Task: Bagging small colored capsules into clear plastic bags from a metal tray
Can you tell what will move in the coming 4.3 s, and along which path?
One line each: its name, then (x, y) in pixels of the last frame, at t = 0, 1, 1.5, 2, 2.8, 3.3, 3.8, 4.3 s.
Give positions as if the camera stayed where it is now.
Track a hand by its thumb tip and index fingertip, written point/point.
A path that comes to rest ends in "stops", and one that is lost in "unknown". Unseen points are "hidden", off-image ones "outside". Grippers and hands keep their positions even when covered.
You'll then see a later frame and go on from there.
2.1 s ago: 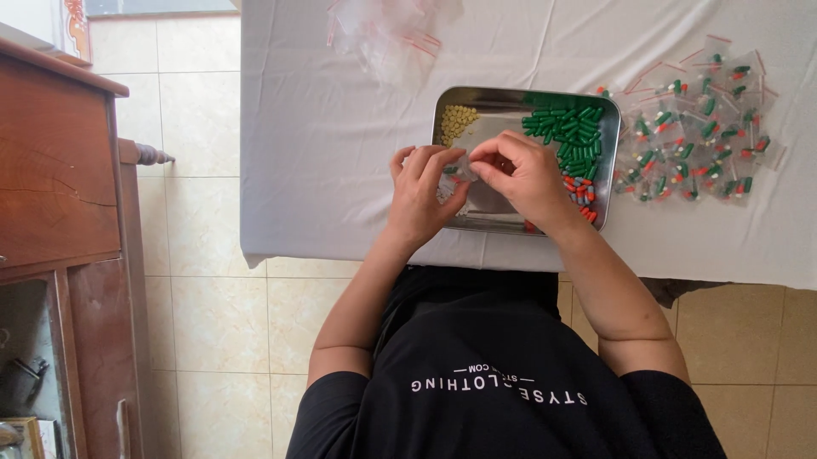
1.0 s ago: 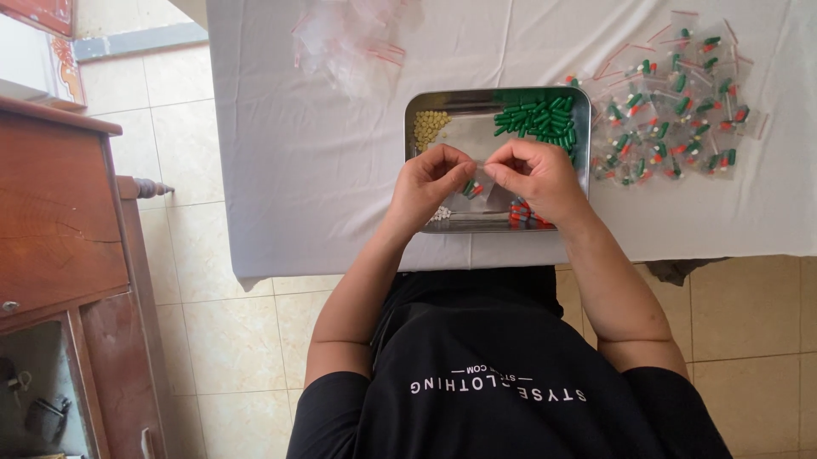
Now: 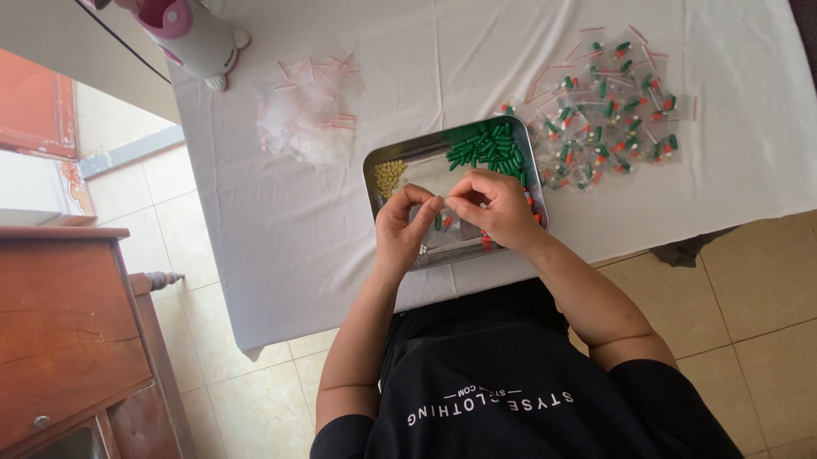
small clear zip bag: (444, 218) (493, 178) (605, 94) hidden hidden hidden hidden hidden
small clear zip bag: hidden hidden hidden (273, 112) (403, 184) (393, 177) (394, 174) (396, 171)
left hand: (437, 202)/(433, 205) (385, 177)/(386, 178) (278, 98)/(265, 111) (251, 120)/(261, 116) (411, 188)/(407, 181) stops
right hand: (448, 202)/(449, 205) (509, 157)/(500, 151) (626, 71)/(628, 61) (594, 92)/(596, 74) (408, 175)/(401, 168) (405, 188)/(395, 174) stops

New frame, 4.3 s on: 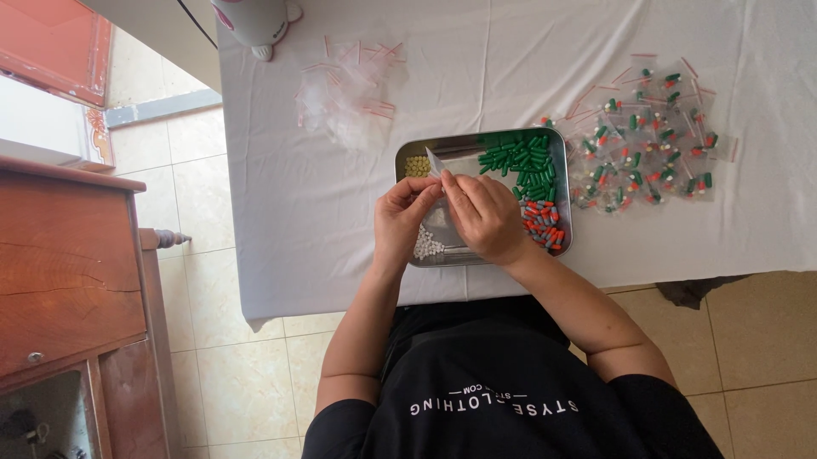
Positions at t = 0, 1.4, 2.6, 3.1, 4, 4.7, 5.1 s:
small clear zip bag: (437, 168) (429, 204) (453, 216) (451, 217) (471, 220) (481, 208) (474, 209)
orange and grey capsule: hidden hidden hidden hidden (532, 200) (524, 196) (488, 195)
left hand: (441, 186)/(440, 180) (437, 200)/(432, 202) (463, 226)/(463, 205) (458, 216)/(459, 200) (482, 228)/(479, 205) (496, 217)/(490, 188) (494, 212)/(486, 181)
right hand: (447, 189)/(440, 173) (443, 192)/(441, 188) (457, 210)/(470, 214) (517, 188)/(518, 187) (538, 200)/(547, 202) (525, 198)/(527, 185) (491, 197)/(493, 187)

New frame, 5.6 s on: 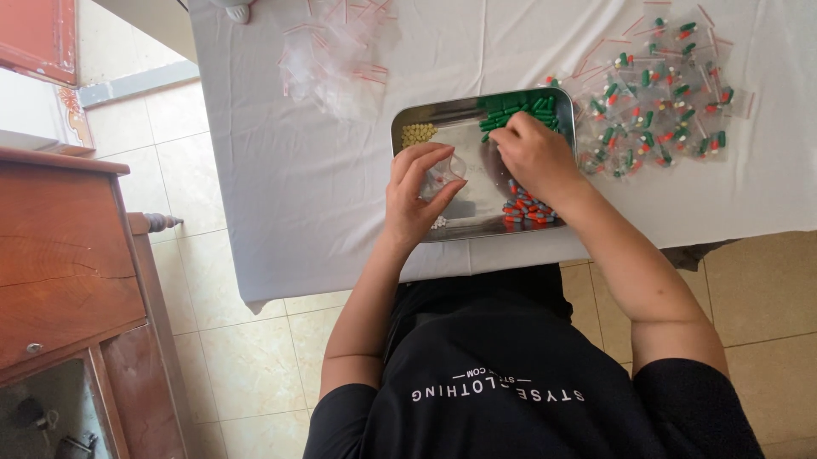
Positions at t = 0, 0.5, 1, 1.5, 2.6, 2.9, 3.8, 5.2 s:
small clear zip bag: (442, 176) (438, 178) (443, 181) (451, 181) (396, 183) (404, 187) (375, 197) (470, 194)
orange and grey capsule: (437, 180) (432, 184) (437, 187) (444, 186) hidden hidden (371, 203) (474, 204)
green capsule: hidden hidden (485, 124) (468, 169) hidden hidden (369, 197) (465, 203)
small yellow tablet: hidden hidden hidden hidden (430, 146) (418, 179) hidden hidden
left hand: (465, 181)/(450, 149) (459, 181)/(443, 152) (463, 184)/(446, 156) (473, 185)/(460, 155) (414, 186)/(393, 162) (423, 188)/(404, 164) (398, 194)/(374, 171) (463, 180)/(464, 171)
right hand: (502, 144)/(498, 137) (499, 138)/(498, 140) (501, 136)/(499, 138) (475, 172)/(473, 162) (435, 148)/(439, 145) (424, 176)/(422, 173) (419, 186)/(425, 187) (485, 167)/(481, 171)

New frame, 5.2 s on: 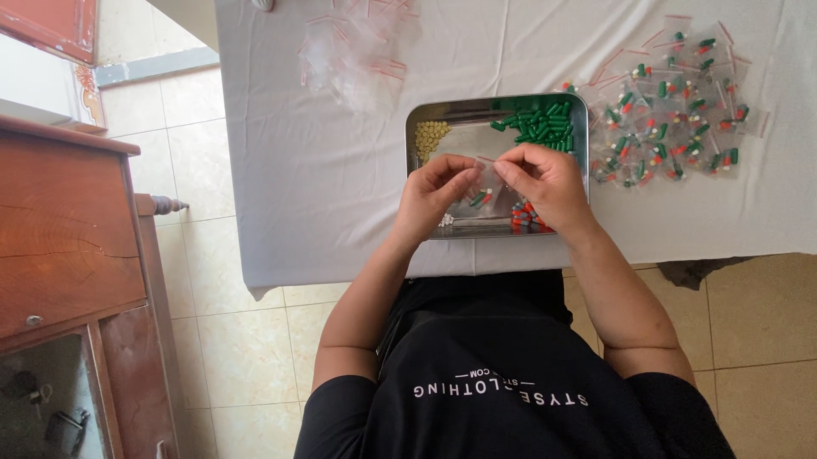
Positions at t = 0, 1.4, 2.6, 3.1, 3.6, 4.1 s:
small clear zip bag: (481, 189) (504, 184) (659, 81) hidden hidden hidden
small clear zip bag: hidden hidden (337, 90) (464, 151) (478, 144) (473, 150)
orange and grey capsule: (485, 199) (514, 193) hidden hidden hidden hidden
green capsule: (476, 198) (503, 196) hidden hidden hidden hidden
left hand: (476, 174)/(477, 166) (498, 164)/(491, 161) (333, 95)/(336, 103) (449, 155)/(448, 151) (484, 156)/(480, 152) (477, 154)/(475, 152)
right hand: (499, 162)/(494, 166) (523, 157)/(523, 161) (678, 88)/(678, 72) (471, 156)/(471, 145) (488, 146)/(483, 123) (483, 149)/(478, 125)

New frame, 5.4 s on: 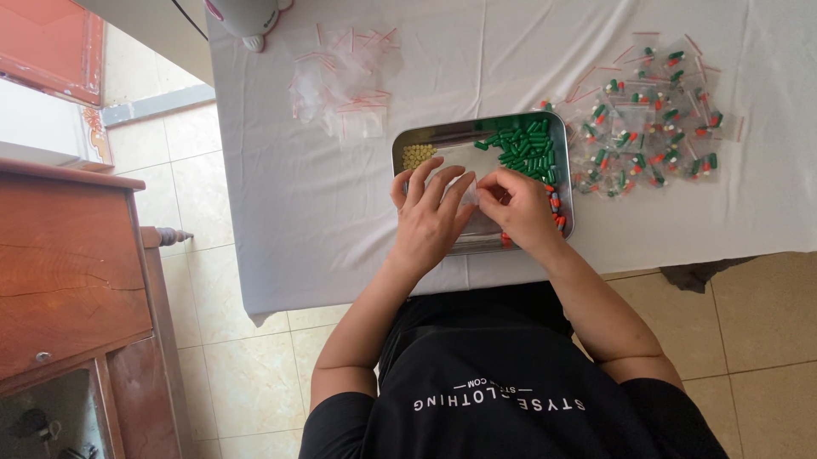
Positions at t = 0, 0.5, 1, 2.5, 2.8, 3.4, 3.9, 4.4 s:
small clear zip bag: (468, 198) (472, 206) (464, 206) (418, 200) (394, 200) (414, 209) (382, 205) (390, 207)
orange and grey capsule: hidden hidden hidden (410, 203) (387, 202) (383, 206) (379, 209) (386, 208)
green capsule: (443, 214) (443, 214) (443, 214) (443, 214) (447, 213) (430, 202) (386, 203) (389, 207)
left hand: (470, 199)/(471, 176) (475, 214)/(480, 191) (477, 214)/(474, 195) (438, 205)/(421, 182) (414, 206)/(394, 185) (433, 214)/(417, 194) (399, 210)/(378, 191) (409, 212)/(388, 193)
right hand: (475, 191)/(477, 188) (471, 200)/(475, 199) (533, 198)/(532, 187) (472, 192)/(472, 187) (450, 220)/(452, 208) (434, 206)/(432, 200) (426, 190)/(422, 186) (421, 186)/(424, 183)

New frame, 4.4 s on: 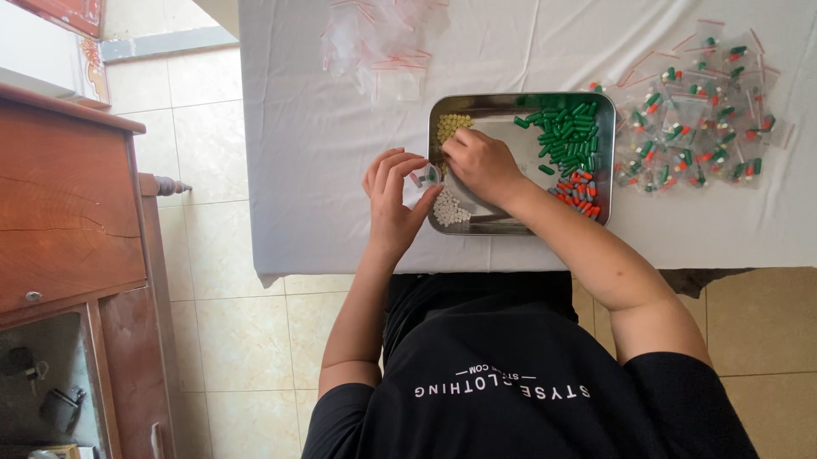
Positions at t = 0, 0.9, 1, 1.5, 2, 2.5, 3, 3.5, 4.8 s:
small clear zip bag: (424, 177) (439, 175) (419, 173) (405, 184) (423, 184) (455, 182) (491, 190) (508, 196) (705, 130)
orange and grey capsule: (420, 178) (433, 179) (411, 177) (399, 187) (414, 188) (447, 193) (483, 199) (503, 206) hidden
green capsule: (424, 177) (445, 173) (422, 172) (409, 185) (421, 185) (457, 180) (494, 192) (510, 195) hidden
small yellow tablet: (443, 152) (422, 171) (419, 174) (404, 187) hidden hidden hidden hidden hidden
left hand: (442, 185)/(424, 163) (459, 180)/(440, 158) (436, 179)/(417, 156) (425, 188)/(403, 169) (441, 191)/(421, 168) (473, 187)/(458, 164) (485, 182)/(485, 172) (507, 183)/(503, 179) (403, 139)/(404, 140)
right hand: (450, 160)/(454, 158) (485, 170)/(475, 164) (478, 178)/(470, 173) (445, 184)/(448, 182) (458, 175)/(457, 171) (481, 172)/(478, 165) (502, 182)/(504, 157) (515, 181)/(515, 181) (720, 110)/(729, 103)

